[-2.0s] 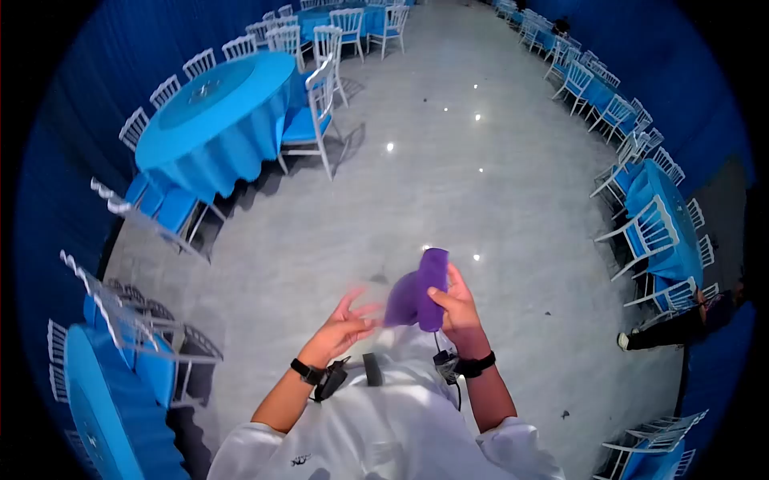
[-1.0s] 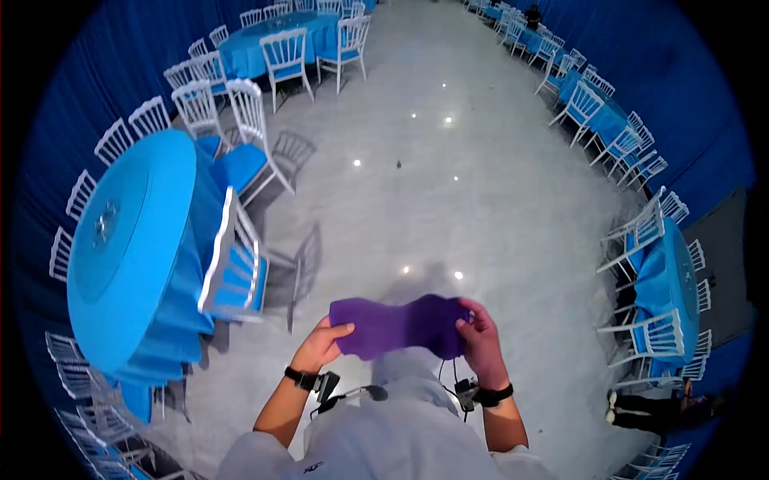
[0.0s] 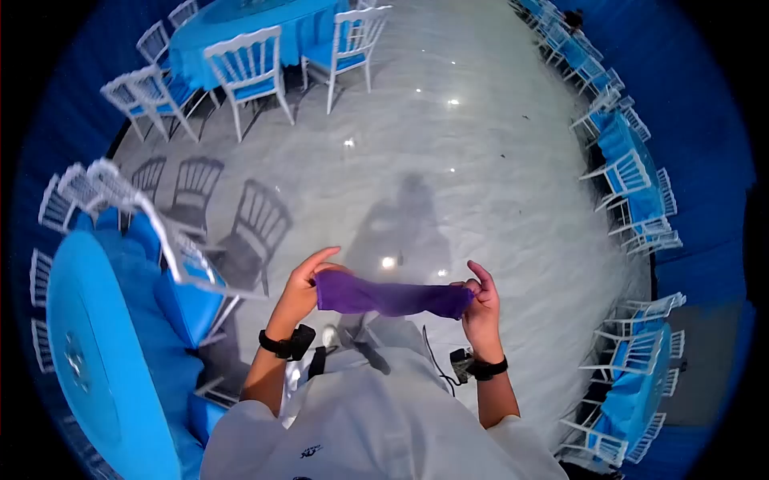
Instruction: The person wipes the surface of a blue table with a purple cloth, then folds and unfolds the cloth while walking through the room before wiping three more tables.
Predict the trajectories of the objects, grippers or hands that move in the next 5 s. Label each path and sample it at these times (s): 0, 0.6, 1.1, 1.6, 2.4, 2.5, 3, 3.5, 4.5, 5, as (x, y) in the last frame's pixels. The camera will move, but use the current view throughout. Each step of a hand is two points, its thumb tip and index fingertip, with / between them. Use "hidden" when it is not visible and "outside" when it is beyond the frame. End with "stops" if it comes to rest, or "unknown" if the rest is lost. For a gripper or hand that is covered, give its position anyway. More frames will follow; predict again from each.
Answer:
purple cloth: (392, 298) (432, 76) (438, 20) (436, 2) outside outside outside outside outside outside
left hand: (338, 275)/(344, 262) (398, 75)/(400, 71) (414, 20)/(416, 21) outside outside outside outside outside outside outside
right hand: (461, 294)/(469, 263) (474, 80)/(474, 78) (468, 20)/(469, 21) (457, 3)/(457, 3) outside outside outside outside outside outside

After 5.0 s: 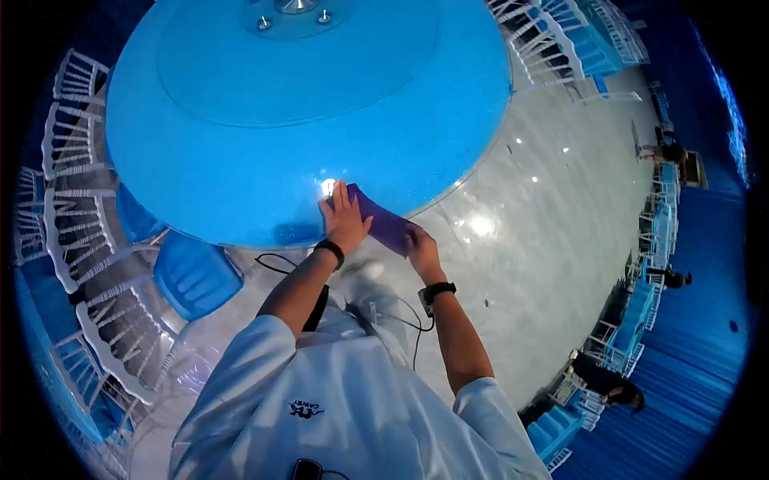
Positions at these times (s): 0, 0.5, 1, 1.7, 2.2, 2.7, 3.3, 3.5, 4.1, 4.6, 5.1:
purple cloth: (377, 221) (380, 206) (465, 163) (506, 97) (508, 115) (515, 90) (511, 98) (522, 86) (505, 118) (507, 115) (503, 103)
left hand: (369, 218)/(352, 194) (376, 203)/(346, 187) (456, 158)/(433, 142) (493, 94)/(474, 84) (497, 117)/(477, 109) (508, 87)/(489, 77) (501, 93)/(482, 90) (512, 80)/(495, 75) (493, 116)/(476, 110) (501, 109)/(487, 100) (493, 99)/(474, 98)
right hand: (405, 237)/(405, 226) (410, 215)/(407, 210) (491, 177)/(487, 172) (529, 103)/(526, 100) (530, 115)/(527, 115) (533, 96)/(531, 95) (529, 102)/(525, 99) (538, 92)/(535, 90) (526, 123)/(522, 122) (525, 124)/(522, 121) (522, 107)/(518, 104)

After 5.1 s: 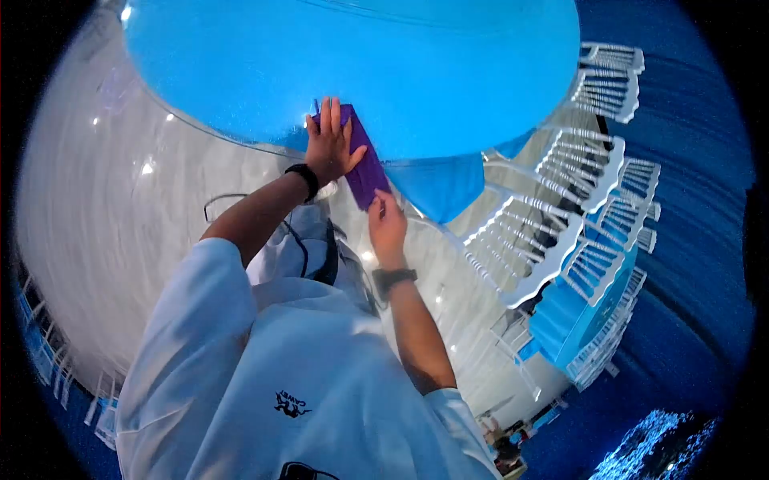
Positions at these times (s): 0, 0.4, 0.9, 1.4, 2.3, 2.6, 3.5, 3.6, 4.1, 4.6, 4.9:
purple cloth: (363, 166) (408, 148) (426, 179) (519, 286) (516, 338) (507, 373) (521, 398) (523, 395) (532, 399) stops
left hand: (363, 148)/(346, 118) (411, 131)/(404, 96) (430, 162)/(431, 125) (507, 260)/(504, 248) (512, 347)/(514, 340) (512, 375)/(511, 372) (530, 391)/(529, 391) (533, 389)/(532, 390) (539, 396)/(540, 393) (534, 400)/(538, 395) (533, 399)/(539, 395)
right hand: (376, 201)/(379, 193) (420, 182)/(422, 177) (426, 212)/(429, 205) (534, 316)/(538, 312) (509, 343)/(506, 339) (497, 379)/(491, 377) (510, 405)/(513, 404) (510, 403)/(514, 402) (525, 405)/(527, 404) (536, 400)/(538, 399) (537, 402)/(538, 401)

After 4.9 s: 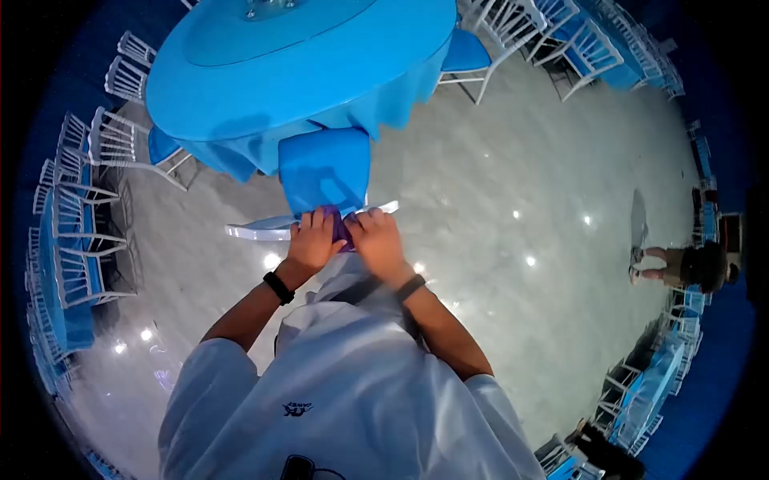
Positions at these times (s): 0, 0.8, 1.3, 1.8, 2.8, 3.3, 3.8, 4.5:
purple cloth: (340, 228) (458, 175) (541, 109) (572, 76) (528, 14) (526, 14) (526, 8) outside
left hand: (342, 244)/(329, 213) (457, 187)/(449, 176) (541, 99)/(535, 98) (577, 64)/(578, 65) (524, 14)/(518, 7) (524, 15)/(521, 22) (534, 9)/(530, 15) outside
right hand: (356, 233)/(352, 223) (471, 172)/(464, 167) (545, 115)/(542, 111) (568, 87)/(570, 85) (530, 15)/(531, 14) (529, 9)/(526, 14) (531, 10)/(531, 17) outside

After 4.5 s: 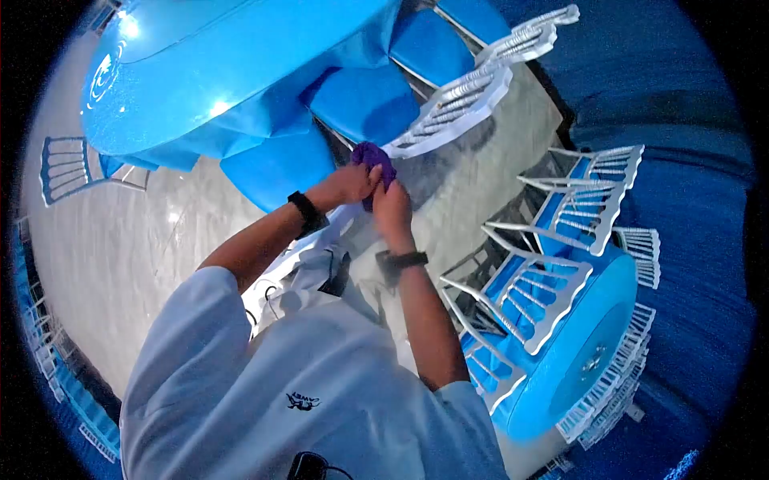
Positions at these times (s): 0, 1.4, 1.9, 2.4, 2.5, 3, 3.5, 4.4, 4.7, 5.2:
purple cloth: (374, 163) (449, 375) (487, 426) (498, 399) (498, 399) (467, 427) (480, 408) (478, 447) (504, 431) (520, 424)
left hand: (379, 170)/(367, 180) (437, 386)/(442, 384) (481, 433)/(482, 432) (493, 405)/(492, 403) (486, 412)/(482, 408) (456, 441)/(456, 435) (469, 419)/(465, 415) (469, 454)/(470, 452) (502, 432)/(498, 431) (519, 424)/(524, 417)
right hand: (375, 179)/(382, 188) (441, 376)/(444, 371) (480, 428)/(487, 428) (500, 396)/(501, 394) (496, 400)/(498, 397) (462, 431)/(470, 425) (475, 417)/(472, 414) (472, 453)/(473, 448) (500, 437)/(504, 433) (514, 433)/(514, 433)

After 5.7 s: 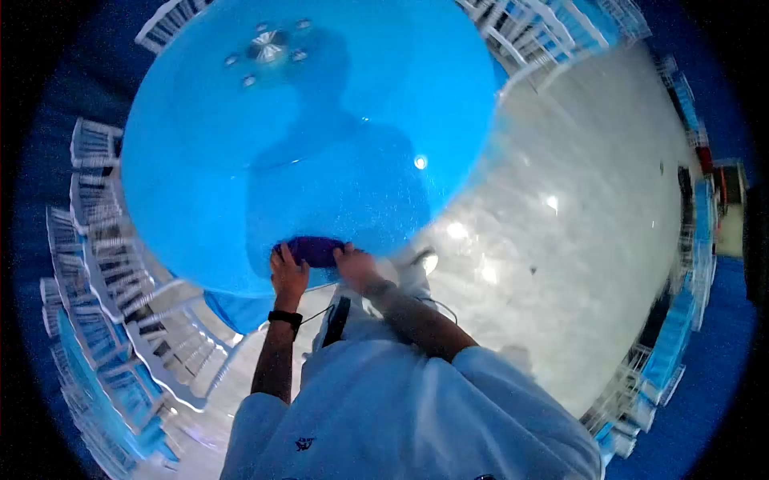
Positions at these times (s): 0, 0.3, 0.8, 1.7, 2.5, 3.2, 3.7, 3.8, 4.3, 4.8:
purple cloth: (312, 251) (388, 217) (432, 193) (541, 90) (623, 75) (649, 63) (643, 54) (646, 53) (651, 54) (654, 54)
left hand: (303, 262)/(284, 244) (385, 222)/(368, 200) (436, 202)/(421, 177) (535, 106)/(532, 103) (618, 82)/(620, 79) (645, 60)/(645, 61) (639, 51)/(638, 49) (643, 50)/(641, 48) (650, 53)/(650, 52) (655, 55)/(654, 55)
right hand: (345, 265)/(346, 258) (412, 235)/(412, 231) (453, 213)/(451, 214) (553, 86)/(550, 90) (630, 76)/(626, 77) (655, 66)/(654, 66) (648, 60)/(649, 58) (650, 58)/(650, 56) (651, 54)/(651, 53) (657, 57)/(658, 58)

